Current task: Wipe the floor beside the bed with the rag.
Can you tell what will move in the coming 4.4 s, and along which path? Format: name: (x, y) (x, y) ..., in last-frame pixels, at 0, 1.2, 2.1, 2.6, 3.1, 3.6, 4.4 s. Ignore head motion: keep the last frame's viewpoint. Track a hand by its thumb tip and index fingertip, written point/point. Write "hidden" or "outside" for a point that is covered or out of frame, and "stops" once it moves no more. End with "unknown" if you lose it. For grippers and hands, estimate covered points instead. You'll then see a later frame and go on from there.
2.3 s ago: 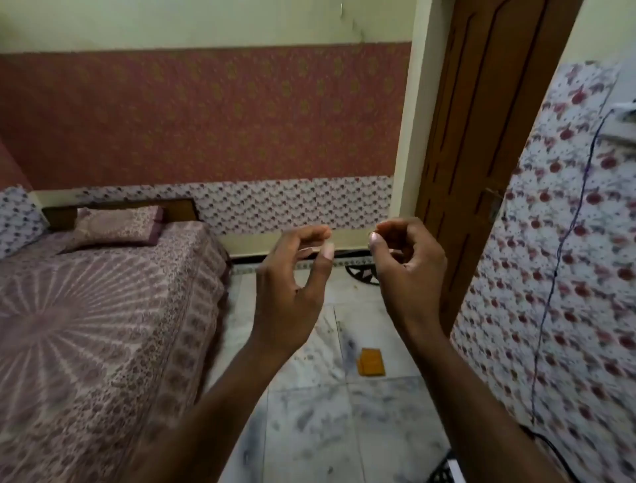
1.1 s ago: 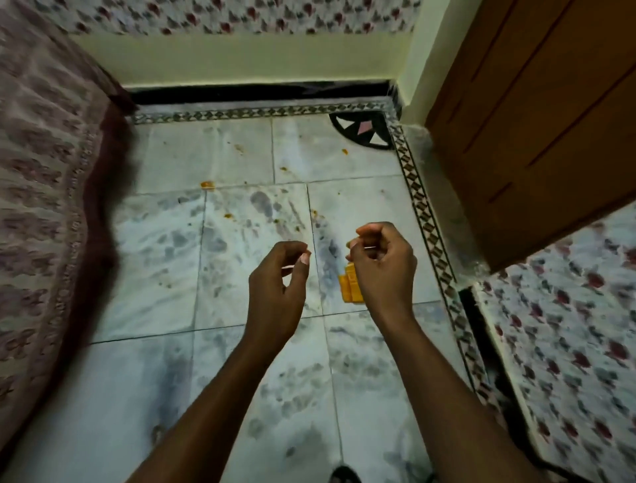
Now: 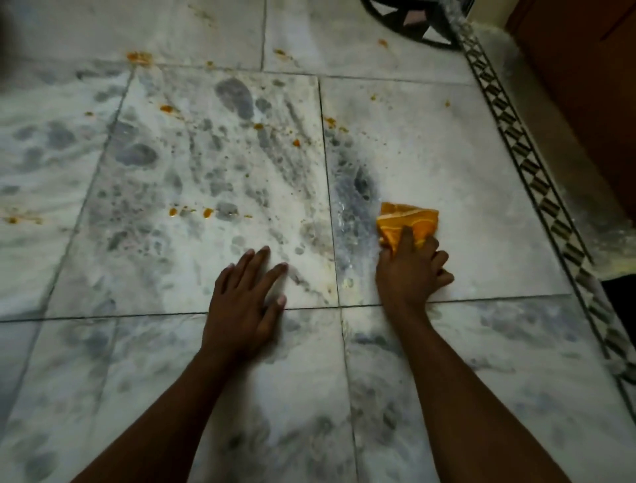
yellow striped rag: (407, 226) (250, 251) (200, 210) (148, 230) (134, 245) (78, 248) outside
left hand: (280, 297)/(279, 265) (149, 308)/(125, 275) (92, 292)/(74, 265) (83, 295)/(55, 267) (75, 296)/(52, 273) outside outside
right hand: (381, 254)/(403, 237) (232, 285)/(245, 245) (182, 240)/(198, 205) (142, 267)/(147, 229) (133, 282)/(132, 240) (92, 288)/(71, 247) outside

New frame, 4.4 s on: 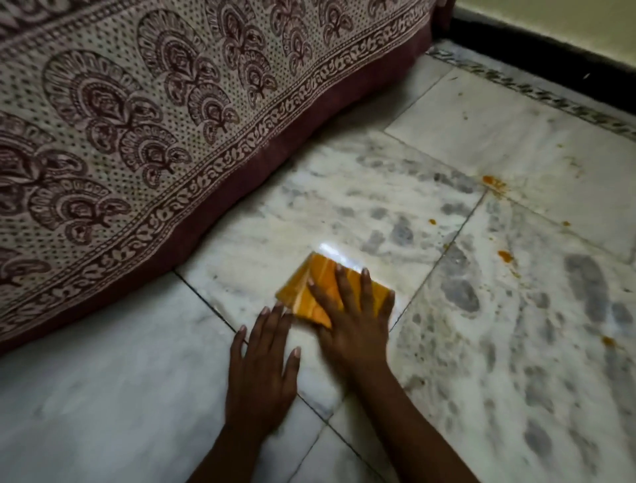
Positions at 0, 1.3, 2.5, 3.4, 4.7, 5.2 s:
yellow striped rag: (334, 292) (380, 264) (390, 213) (466, 225) (519, 291) (499, 258)
left hand: (292, 350)/(285, 311) (292, 350)/(281, 309) (328, 271)/(313, 241) (392, 243)/(375, 215) stops
right hand: (316, 318)/(319, 278) (356, 292)/(364, 255) (365, 229)/(376, 205) (439, 233)/(452, 214) (497, 305)/(509, 276) (481, 274)/(488, 246)

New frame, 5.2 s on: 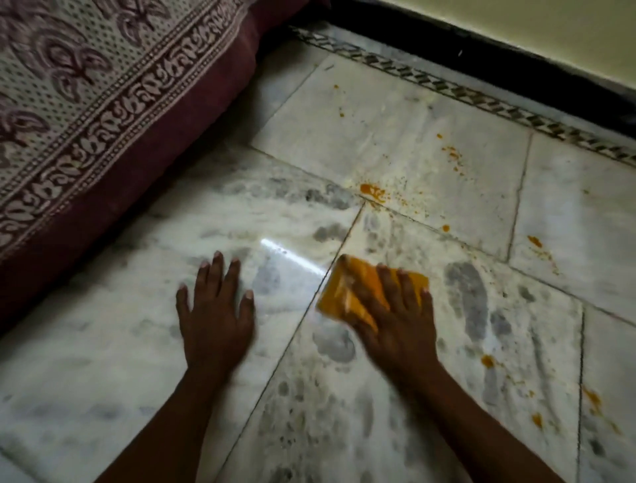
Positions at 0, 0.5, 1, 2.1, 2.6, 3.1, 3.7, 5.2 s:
yellow striped rag: (372, 292) (328, 243) (323, 214) (367, 210) (350, 189) (309, 179) (310, 182) (350, 150)
left hand: (247, 293)/(231, 260) (244, 293)/(225, 260) (244, 291)/(226, 257) (285, 244)/(273, 206) (284, 241)/(267, 203) (284, 240)/(256, 202) (286, 240)/(260, 203) (307, 168)/(293, 139)
right hand: (354, 315)/(360, 278) (310, 262)/(319, 236) (303, 231)/(314, 205) (337, 224)/(350, 199) (327, 204)/(340, 178) (291, 196)/(298, 172) (292, 200)/(295, 174) (335, 166)/(338, 145)

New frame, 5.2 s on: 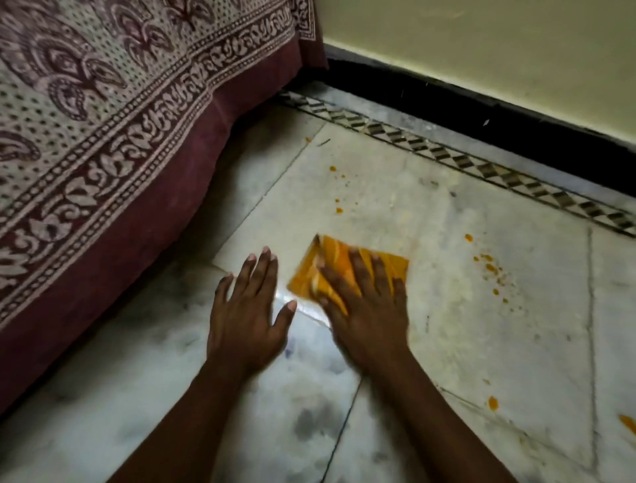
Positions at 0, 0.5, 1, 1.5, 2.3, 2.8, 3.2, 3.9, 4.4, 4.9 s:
yellow striped rag: (348, 273) (351, 249) (335, 222) (334, 191) (329, 185) (324, 177) (338, 131) (344, 145) (387, 161) (422, 199)
left hand: (289, 300)/(271, 256) (289, 300)/(270, 255) (287, 298)/(270, 255) (289, 297)/(271, 255) (285, 299)/(268, 257) (286, 217)/(276, 190) (288, 211)/(278, 180) (288, 211)/(276, 179) (289, 217)/(281, 186) (329, 232)/(324, 201)
right hand: (327, 297)/(333, 264) (333, 274)/(338, 245) (323, 244)/(323, 220) (323, 210)/(324, 187) (303, 202)/(311, 179) (307, 196)/(309, 174) (313, 139)/(321, 126) (334, 157)/(338, 143) (370, 173)/(378, 159) (406, 212)/(412, 194)

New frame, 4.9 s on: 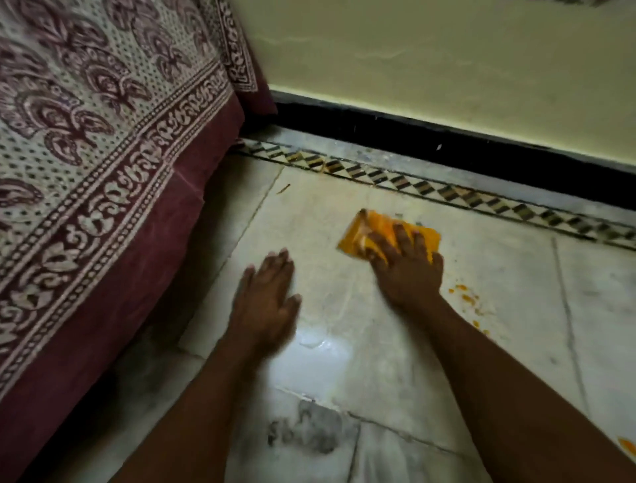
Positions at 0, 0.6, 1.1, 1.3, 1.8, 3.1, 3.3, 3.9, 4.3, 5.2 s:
yellow striped rag: (389, 238) (422, 220) (419, 203) (399, 171) (380, 162) (452, 223) (402, 250) (466, 297) (448, 320) (480, 311)
left hand: (298, 294)/(290, 256) (323, 286)/(311, 249) (322, 286)/(310, 249) (322, 285)/(309, 248) (321, 285)/(310, 249) (324, 285)/(311, 250) (325, 285)/(312, 251) (335, 310)/(331, 275) (355, 339)/(342, 295) (357, 346)/(348, 307)
right hand: (375, 254)/(378, 233) (401, 226)/(409, 211) (402, 218)/(407, 202) (369, 174)/(381, 164) (355, 169)/(363, 157) (429, 227)/(437, 212) (388, 272)/(386, 249) (467, 321)/(457, 293) (440, 349)/(434, 321) (448, 317)/(457, 294)

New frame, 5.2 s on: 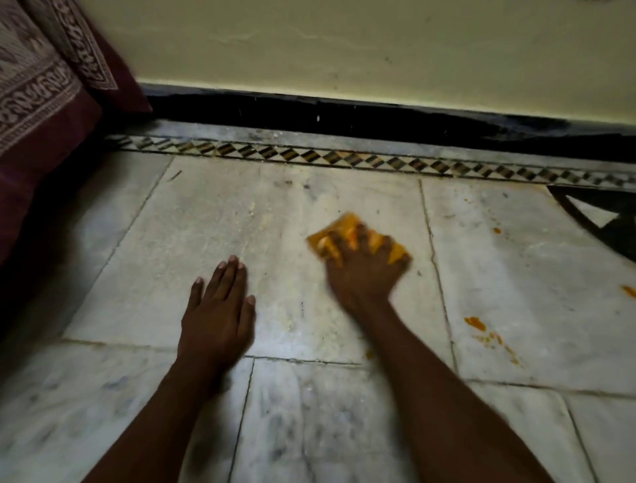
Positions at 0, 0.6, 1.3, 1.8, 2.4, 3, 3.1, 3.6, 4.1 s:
yellow striped rag: (357, 245) (332, 284) (381, 306) (375, 335) (420, 313) (410, 345) (401, 355) (423, 370) (501, 470)
left hand: (248, 297)/(239, 266) (259, 336)/(243, 299) (269, 363)/(250, 318) (275, 392)/(258, 342) (276, 399)/(259, 347) (282, 435)/(264, 378) (282, 437)/(263, 377) (301, 473)/(268, 402) (306, 465)/(270, 405)
right hand: (330, 256)/(339, 236) (306, 311)/(311, 280) (361, 331)/(365, 298) (356, 361)/(357, 328) (389, 326)/(401, 298) (370, 356)/(386, 320) (359, 385)/(367, 342) (382, 386)/(391, 345) (447, 480)/(456, 426)

